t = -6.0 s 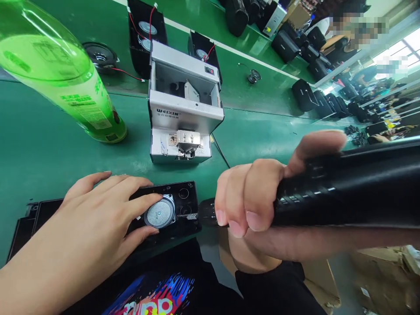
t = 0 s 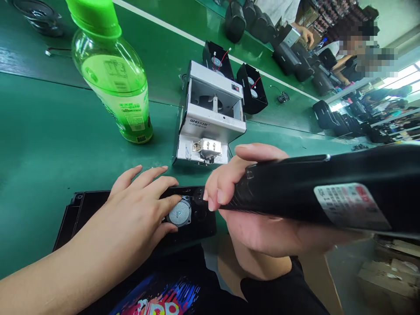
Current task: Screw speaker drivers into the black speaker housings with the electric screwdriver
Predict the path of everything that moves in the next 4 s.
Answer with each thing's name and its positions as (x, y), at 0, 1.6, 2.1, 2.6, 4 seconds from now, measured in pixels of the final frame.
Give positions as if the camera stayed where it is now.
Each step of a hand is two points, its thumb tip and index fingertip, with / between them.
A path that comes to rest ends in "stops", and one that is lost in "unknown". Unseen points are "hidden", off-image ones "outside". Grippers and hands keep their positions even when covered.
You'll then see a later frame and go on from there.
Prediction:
left hand: (166, 217)/(180, 206) (165, 218)/(177, 207) (167, 216)/(177, 207) (171, 219)/(180, 207) (191, 202)/(188, 208)

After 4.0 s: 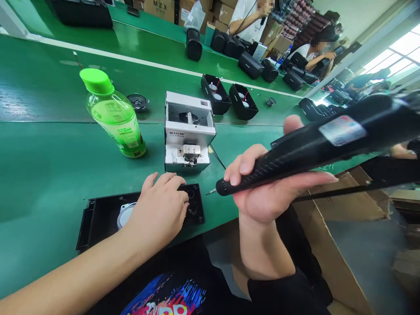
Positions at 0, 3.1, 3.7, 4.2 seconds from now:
black electric screwdriver: (305, 151) (216, 198) (214, 233) (229, 240)
left hand: (184, 199)/(183, 206) (167, 214)/(175, 206) (170, 216)/(175, 207) (175, 223)/(177, 206)
right hand: (397, 159)/(292, 124) (212, 214)/(206, 186) (200, 225)/(183, 225) (227, 245)/(191, 220)

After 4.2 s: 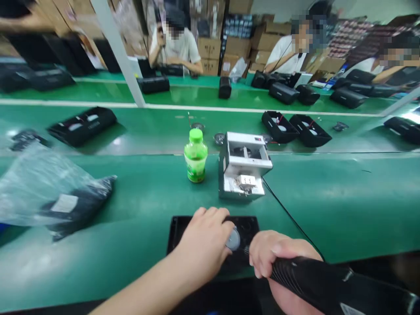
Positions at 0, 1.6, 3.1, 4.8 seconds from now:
black electric screwdriver: (325, 287) (257, 191) hidden (259, 239)
left hand: (226, 251)/(228, 232) (220, 270)/(226, 254) (224, 251)/(222, 245) (200, 237)/(202, 212)
right hand: (323, 292)/(273, 253) (287, 191)/(238, 182) unknown

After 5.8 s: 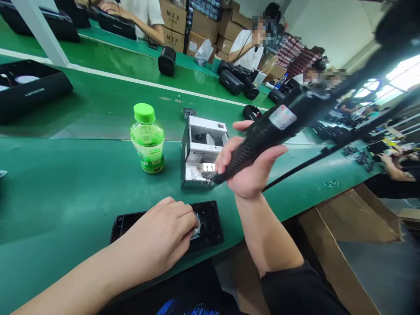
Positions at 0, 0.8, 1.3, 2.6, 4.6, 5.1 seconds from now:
black electric screwdriver: (262, 137) (361, 239) hidden outside (333, 132) (261, 132)
left hand: (190, 224)/(191, 236) (186, 166)/(196, 142) (162, 239)/(166, 221) (164, 238)/(166, 226) unknown

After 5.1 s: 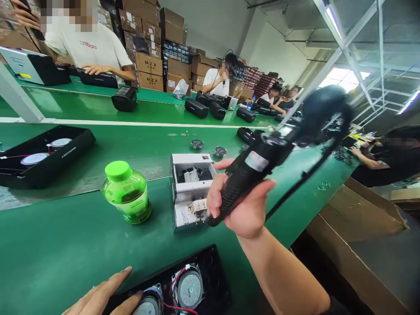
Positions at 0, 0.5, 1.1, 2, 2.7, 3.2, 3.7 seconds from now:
black electric screwdriver: (244, 175) (241, 258) (187, 246) (188, 274) (218, 238) (256, 182) (311, 308)

